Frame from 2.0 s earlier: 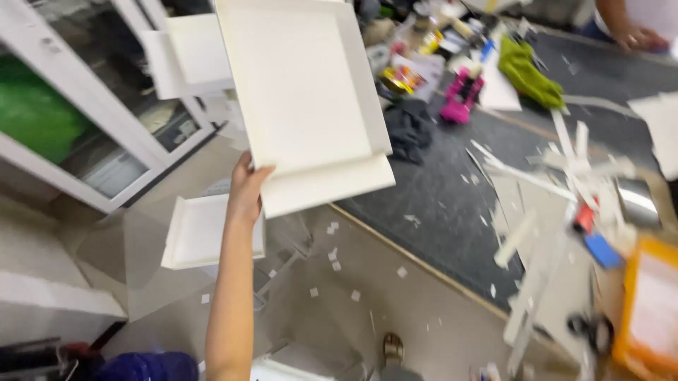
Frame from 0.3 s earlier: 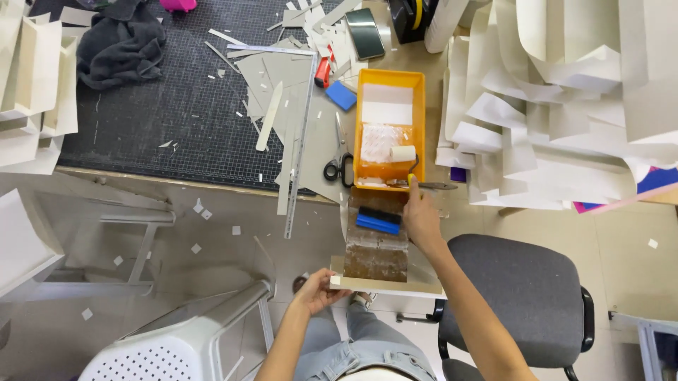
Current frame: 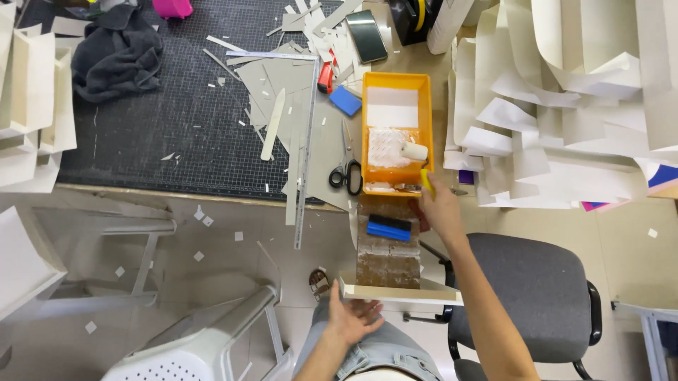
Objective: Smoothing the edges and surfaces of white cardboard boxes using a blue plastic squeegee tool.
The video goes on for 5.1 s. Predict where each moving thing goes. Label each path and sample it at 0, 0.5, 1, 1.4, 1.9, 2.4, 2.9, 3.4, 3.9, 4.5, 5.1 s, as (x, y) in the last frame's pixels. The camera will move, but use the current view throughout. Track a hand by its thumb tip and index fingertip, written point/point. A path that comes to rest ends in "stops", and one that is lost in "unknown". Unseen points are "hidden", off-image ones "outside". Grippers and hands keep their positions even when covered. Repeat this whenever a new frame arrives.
white cardboard box: (400, 293) (386, 295) (374, 294) (387, 297) (393, 300) (388, 299) (387, 294) (388, 292) (387, 288) stops
small paint roller with yellow handle: (423, 169) (397, 127) (386, 163) (399, 153) (420, 246) (437, 298) (365, 298) (367, 298) (450, 300) (454, 295) (467, 295)
left hand: (335, 279)/(365, 295) (389, 295)/(392, 296) (390, 293)/(392, 295) (416, 280)/(405, 295) (387, 300)/(383, 302) (384, 294)/(378, 293) (385, 290)/(380, 289) (386, 290)/(381, 291) (385, 289)/(379, 289) stops
right hand: (424, 187)/(428, 171) (396, 144)/(396, 134) (391, 168)/(385, 158) (406, 156)/(404, 158) (449, 277)/(433, 253) (469, 312)/(449, 305) (396, 309)/(380, 301) (397, 310)/(380, 303) (485, 323)/(460, 313) (496, 316)/(474, 306) (508, 315)/(485, 306)

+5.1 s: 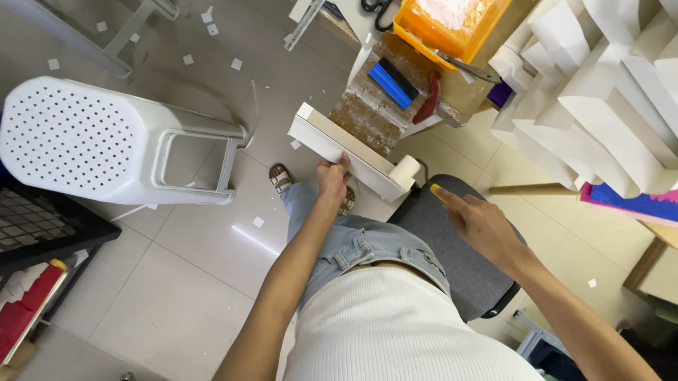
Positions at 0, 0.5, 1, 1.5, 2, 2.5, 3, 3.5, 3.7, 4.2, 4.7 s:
white cardboard box: (352, 152) (350, 155) (348, 155) (351, 153) (346, 154) (353, 153) (319, 169) (299, 130) (338, 148) (347, 151) (349, 154)
small paint roller with yellow handle: (427, 183) (318, 113) (330, 123) (440, 198) (360, 146) (416, 184) (329, 31) (368, 81) (411, 151) (457, 22) outside
left hand: (349, 151)/(341, 150) (353, 150)/(346, 151) (353, 152)/(347, 153) (349, 153)/(344, 151) (351, 150)/(345, 152) (350, 152)/(345, 152) (328, 195)/(315, 177) (314, 185)/(319, 171) (314, 120)/(325, 122) (365, 161)/(357, 150) (349, 149)/(353, 152)
right hand: (454, 213)/(439, 195) (341, 134)/(327, 121) (353, 147)/(340, 134) (463, 215)/(447, 201) (378, 163)/(366, 153) (438, 198)/(426, 189) (319, 78)/(328, 85) (350, 159)/(355, 146) (390, 199)/(397, 193) (448, 41)/(457, 30) (455, 14)/(452, 11)

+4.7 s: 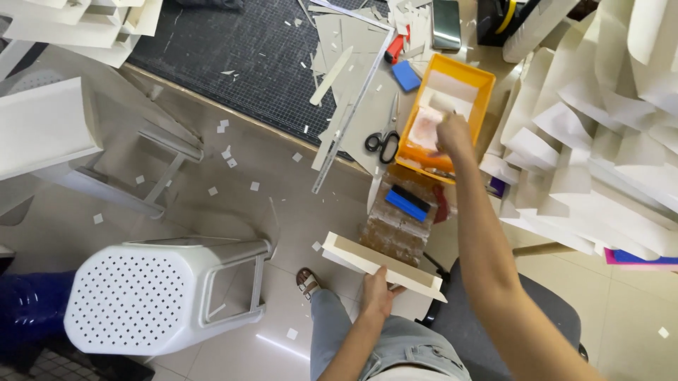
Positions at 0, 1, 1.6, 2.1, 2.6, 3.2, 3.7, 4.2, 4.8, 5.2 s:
white cardboard box: (383, 268) (372, 261) (364, 262) (375, 258) (370, 260) (370, 259) (370, 259) (371, 265) (371, 266) (373, 260)
small paint roller with yellow handle: (447, 112) (411, 271) (346, 235) (404, 259) (462, 288) (466, 287) (467, 289) (344, 235) (347, 238) (434, 279)
left hand: (384, 265)/(387, 264) (385, 266)/(376, 259) (387, 263)/(380, 258) (387, 262)/(379, 257) (383, 263)/(373, 258) stops
right hand: (443, 144)/(439, 141) (429, 293)/(415, 280) (363, 267)/(352, 255) (423, 290)/(407, 276) (483, 317)/(465, 300) (492, 312)/(475, 301) (499, 320)/(480, 309) (361, 256)/(350, 248) (364, 261)/(356, 257) (456, 303)/(446, 294)

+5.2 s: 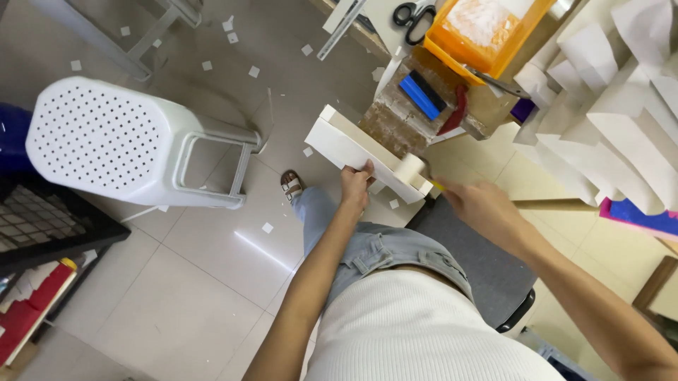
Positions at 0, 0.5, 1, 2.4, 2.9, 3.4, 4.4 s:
white cardboard box: (368, 155) (368, 157) (375, 136) (385, 146) (388, 142) (380, 144) (379, 143)
blue squeegee with black felt edge: (422, 94) (422, 94) (404, 92) (357, 154) (349, 134) (316, 133) (405, 170)
small paint roller with yellow handle: (428, 178) (515, 36) (501, 43) stops
left hand: (375, 158)/(366, 156) (365, 157)/(364, 165) (378, 157)/(377, 155) (385, 133)/(378, 118) (373, 185)/(380, 195) (377, 164)/(396, 179) (377, 132)/(397, 148)
right hand: (449, 194)/(439, 186) (489, 62)/(508, 39) (404, 110)/(426, 89) (380, 142)/(367, 146) (370, 129)/(359, 134) (325, 130)/(335, 139) (397, 169)/(412, 174)

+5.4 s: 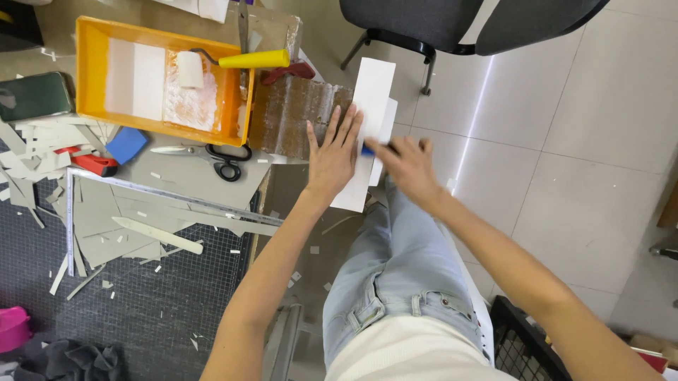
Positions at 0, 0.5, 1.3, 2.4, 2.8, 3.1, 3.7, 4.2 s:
white cardboard box: (366, 132) (366, 132) (373, 86) (370, 90) stops
blue squeegee with black felt edge: (373, 149) (378, 116) (361, 134) (359, 158) (369, 149) (365, 170) (367, 170) (373, 171)
left hand: (355, 142)/(362, 112) (358, 189)/(363, 156) (371, 173)/(348, 139) (361, 168)/(345, 142) (362, 171)/(346, 143) stops
right hand: (383, 156)/(369, 141) (381, 130)/(375, 110) (370, 140)/(361, 121) (368, 158)/(359, 139) (366, 162)/(362, 138) (366, 176)/(361, 155) (374, 173)/(364, 164) (374, 174)/(367, 162)

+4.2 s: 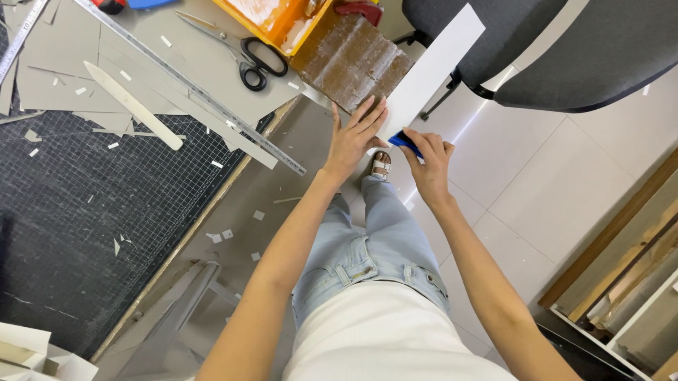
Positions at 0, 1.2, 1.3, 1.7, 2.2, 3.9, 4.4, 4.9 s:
blue squeegee with black felt edge: (405, 143) (427, 80) (419, 75) (403, 93) (371, 128) (422, 178) (458, 51) (418, 92)
left hand: (390, 145)/(390, 110) (405, 132)/(361, 133) (413, 131)/(363, 131) (427, 125)/(359, 125) (426, 142)/(370, 122) unknown
right hand: (403, 147)/(405, 131) (430, 86)/(423, 68) (425, 75)/(419, 66) (409, 94)/(401, 88) (379, 127)/(367, 125) (425, 163)/(434, 160) (455, 66)/(462, 39) (425, 103)/(423, 80)

